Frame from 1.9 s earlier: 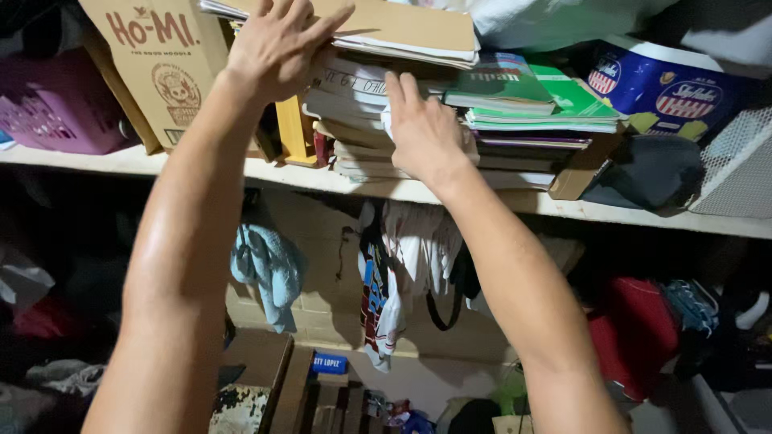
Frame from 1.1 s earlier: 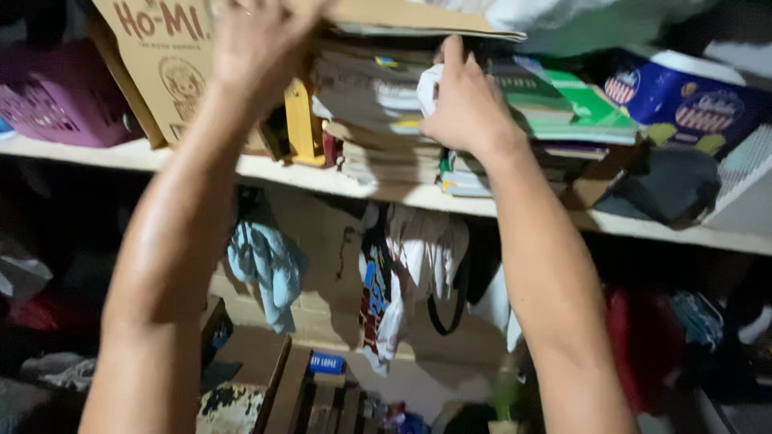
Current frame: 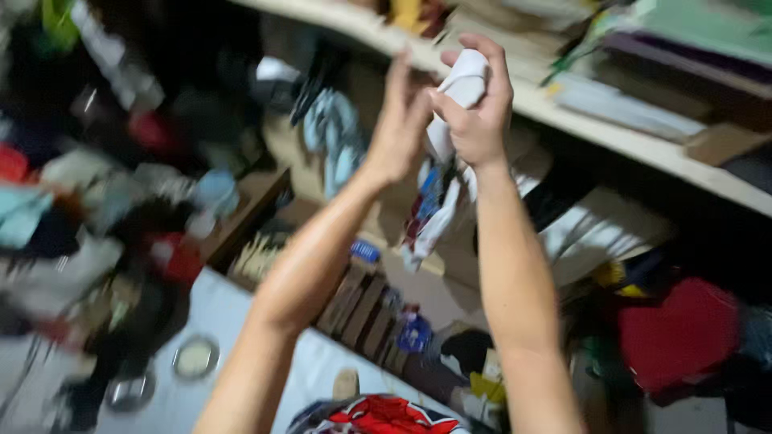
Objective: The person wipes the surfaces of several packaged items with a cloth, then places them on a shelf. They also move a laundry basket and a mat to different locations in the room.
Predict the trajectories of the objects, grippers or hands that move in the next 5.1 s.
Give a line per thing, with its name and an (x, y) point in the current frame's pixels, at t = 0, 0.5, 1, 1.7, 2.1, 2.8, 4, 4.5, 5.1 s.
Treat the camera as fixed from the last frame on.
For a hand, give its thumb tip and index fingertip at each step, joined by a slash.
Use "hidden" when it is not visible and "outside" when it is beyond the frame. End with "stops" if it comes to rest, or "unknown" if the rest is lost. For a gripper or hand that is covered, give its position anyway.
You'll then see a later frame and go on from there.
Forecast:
white wiping cloth: (461, 87) (353, 210) (170, 284) outside outside outside outside outside outside
left hand: (430, 98)/(406, 48) (357, 243)/(347, 196) (168, 298)/(160, 263) outside outside outside outside outside outside
right hand: (436, 103)/(465, 52) (335, 215)/(351, 185) (156, 302)/(165, 263) (10, 232)/(1, 211) outside outside outside outside outside

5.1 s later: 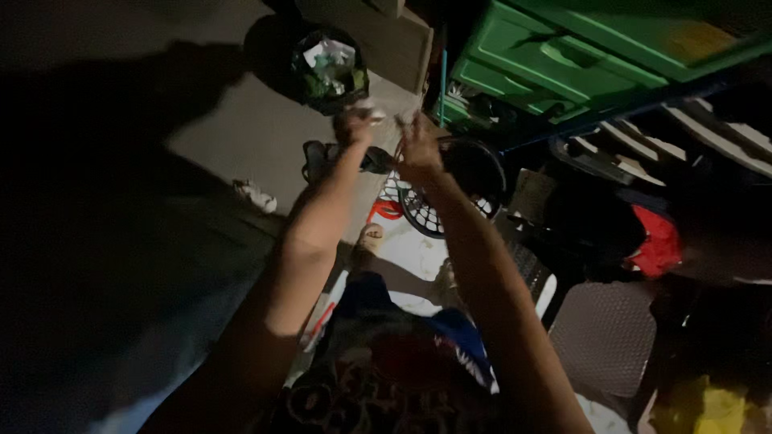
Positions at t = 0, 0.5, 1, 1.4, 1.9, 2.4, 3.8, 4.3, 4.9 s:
left hand: (374, 103)/(355, 102) (369, 107)/(356, 85) (584, 245)/(637, 218) (760, 378)/outside outside outside outside outside outside
right hand: (398, 159)/(399, 115) (387, 144)/(392, 105) (577, 253)/(617, 231) outside outside outside outside outside outside

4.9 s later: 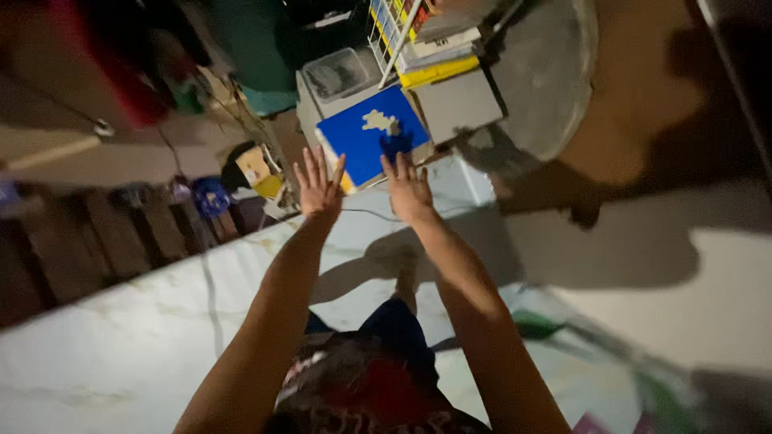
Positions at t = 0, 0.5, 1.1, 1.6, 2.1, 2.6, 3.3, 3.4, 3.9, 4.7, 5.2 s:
blue folder with papers: (373, 133) (373, 133) (374, 139) (379, 125) (370, 124) (326, 129) outside outside hidden hidden hidden
left hand: (333, 184)/(344, 152) (377, 178)/(355, 201) (370, 155)/(359, 160) (365, 136)/(357, 123) (363, 132)/(343, 115) (308, 175)/(304, 169) (35, 272)/(42, 245) outside unknown
right hand: (396, 193)/(385, 156) (406, 182)/(389, 161) (396, 153)/(380, 144) (409, 113)/(392, 114) (401, 120)/(383, 110) (360, 126)/(345, 108) outside outside unknown

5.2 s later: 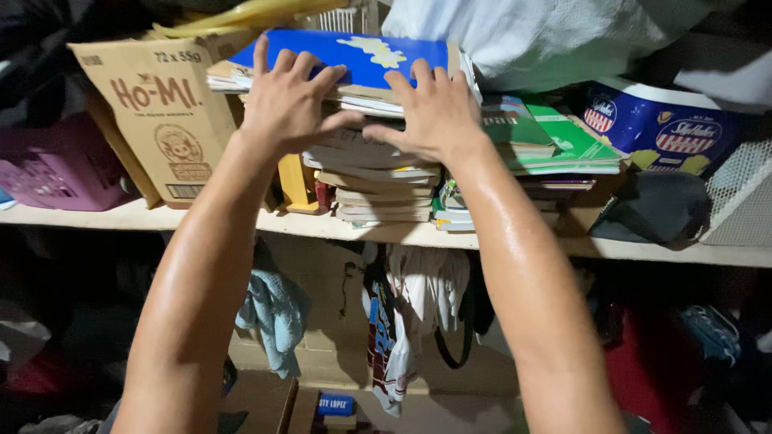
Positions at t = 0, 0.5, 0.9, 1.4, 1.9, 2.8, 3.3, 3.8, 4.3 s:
left hand: (361, 116)/(341, 65) (380, 152)/(378, 110) (661, 308)/(661, 260) outside outside outside outside outside outside
right hand: (378, 135)/(396, 76) (396, 151)/(405, 90) (655, 317)/(670, 272) outside outside outside outside outside outside

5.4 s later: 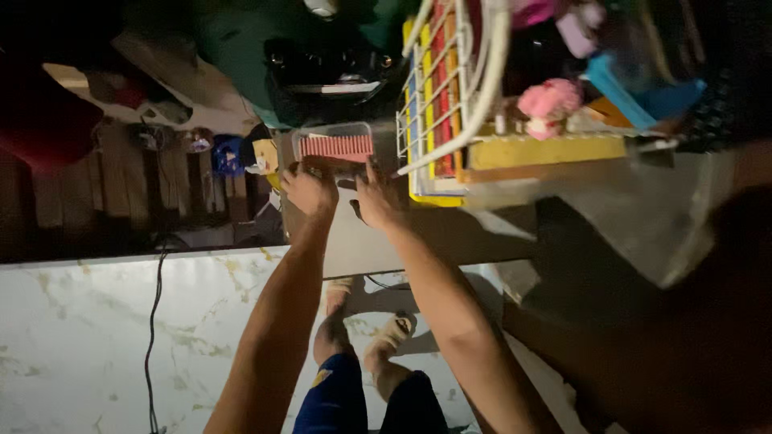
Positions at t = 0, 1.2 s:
pink comb: (337, 147) (368, 183)
left hand: (326, 159)/(300, 156) (725, 86)/(693, 22)
right hand: (360, 195)/(362, 162) (757, 157)/(759, 138)

